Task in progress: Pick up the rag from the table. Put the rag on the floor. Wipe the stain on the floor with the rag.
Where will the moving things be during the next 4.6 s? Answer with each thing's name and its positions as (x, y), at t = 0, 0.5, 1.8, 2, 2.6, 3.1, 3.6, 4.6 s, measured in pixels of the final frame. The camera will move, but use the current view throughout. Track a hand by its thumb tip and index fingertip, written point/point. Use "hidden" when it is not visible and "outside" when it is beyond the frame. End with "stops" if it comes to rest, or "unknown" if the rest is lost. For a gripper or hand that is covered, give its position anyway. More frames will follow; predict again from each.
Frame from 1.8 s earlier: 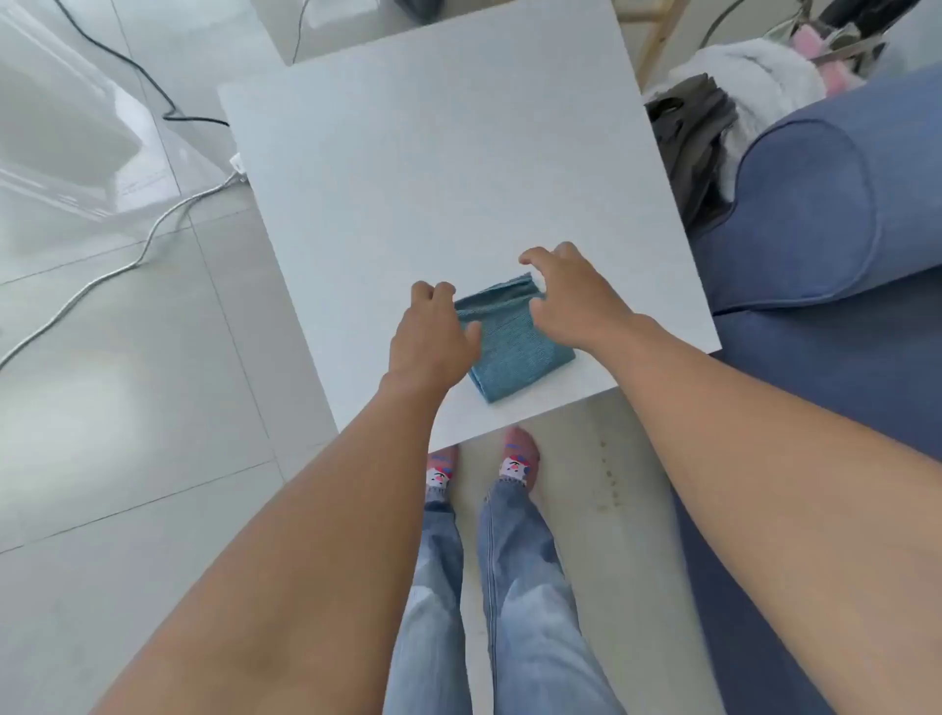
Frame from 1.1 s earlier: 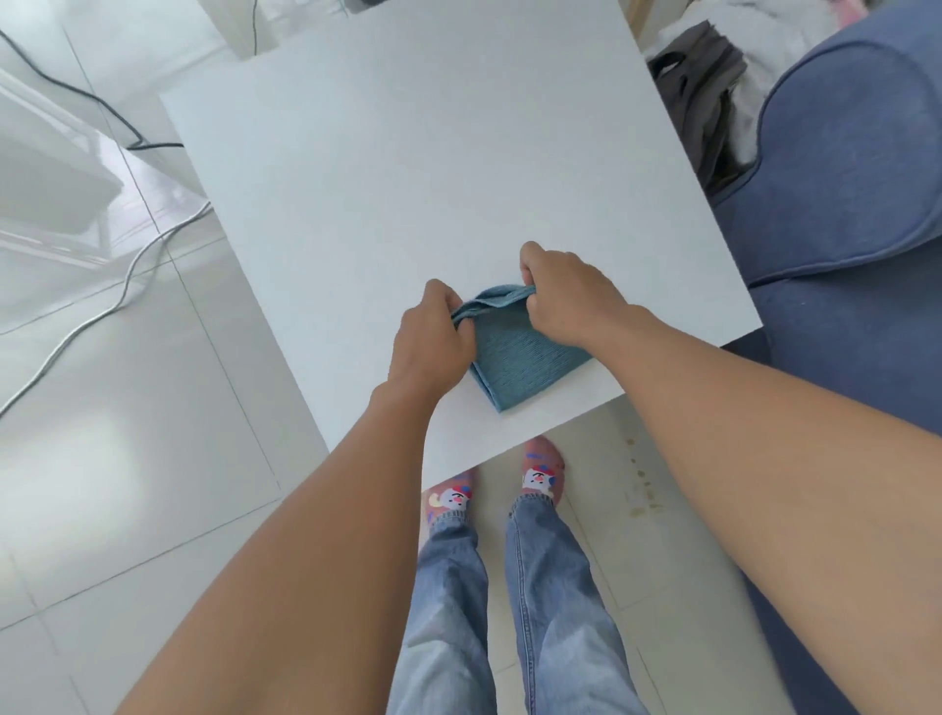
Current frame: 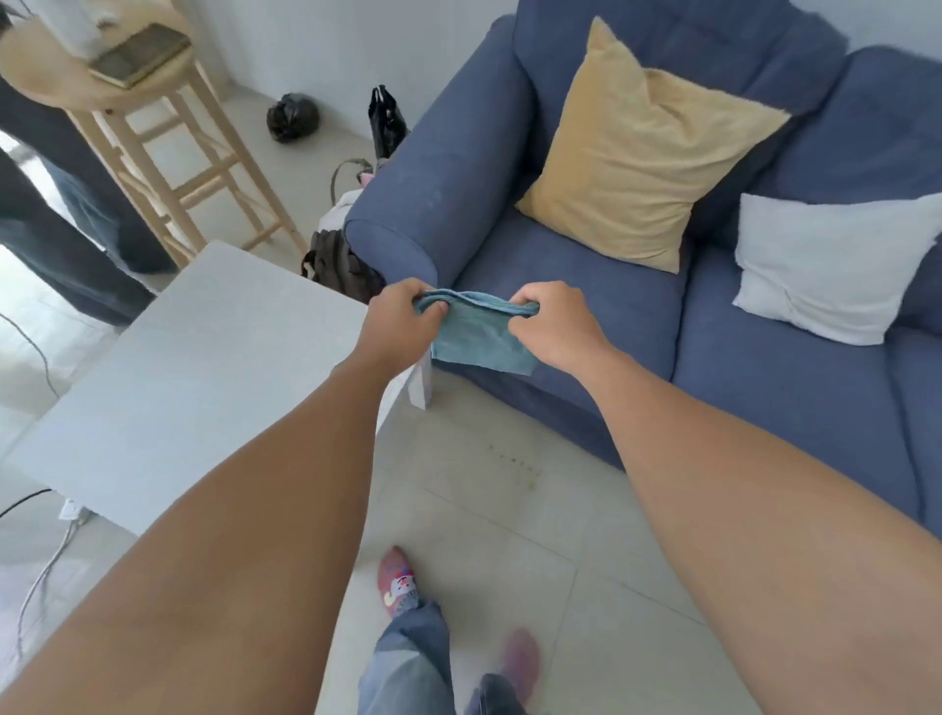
folded blue rag: (480, 332) (597, 443) (535, 487) (531, 486) (550, 486) (551, 501) (532, 485) (557, 485)
left hand: (439, 301)/(437, 303) (577, 408)/(565, 394) (522, 478)/(530, 461) (512, 470)/(510, 449) (495, 491)/(478, 450) stops
right hand: (526, 325)/(506, 322) (630, 419)/(628, 398) (550, 491)/(551, 481) (542, 488)/(554, 475) (537, 488)/(559, 475) (537, 503)/(556, 489) (519, 489)/(535, 470) (542, 488)/(561, 473)

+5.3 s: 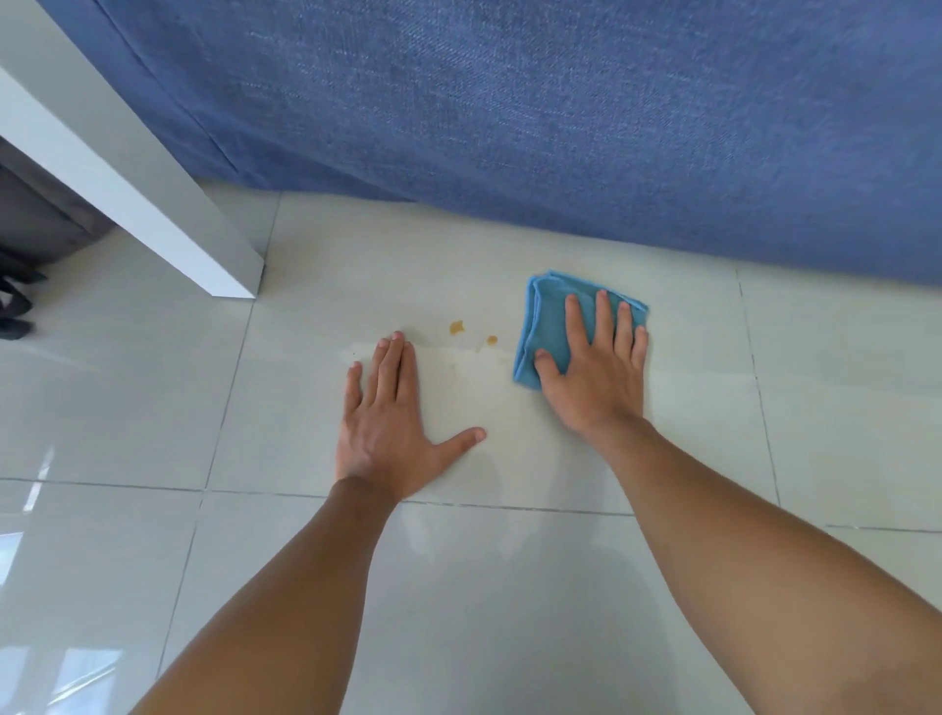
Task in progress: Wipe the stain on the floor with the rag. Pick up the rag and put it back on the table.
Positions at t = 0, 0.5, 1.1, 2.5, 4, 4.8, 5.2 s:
folded blue rag: (577, 335) (495, 320) (544, 346) (500, 368) (538, 372) (589, 371) hidden
left hand: (483, 428)/(399, 344) (488, 446)/(398, 346) (487, 455)/(394, 357) (488, 458)/(398, 364) (476, 360)/(448, 330) (537, 338)/(528, 344) unknown
right hand: (545, 354)/(577, 301) (440, 338)/(458, 282) (487, 362)/(514, 307) (448, 390)/(464, 324) (573, 359)/(563, 306) (625, 365)/(630, 362) unknown

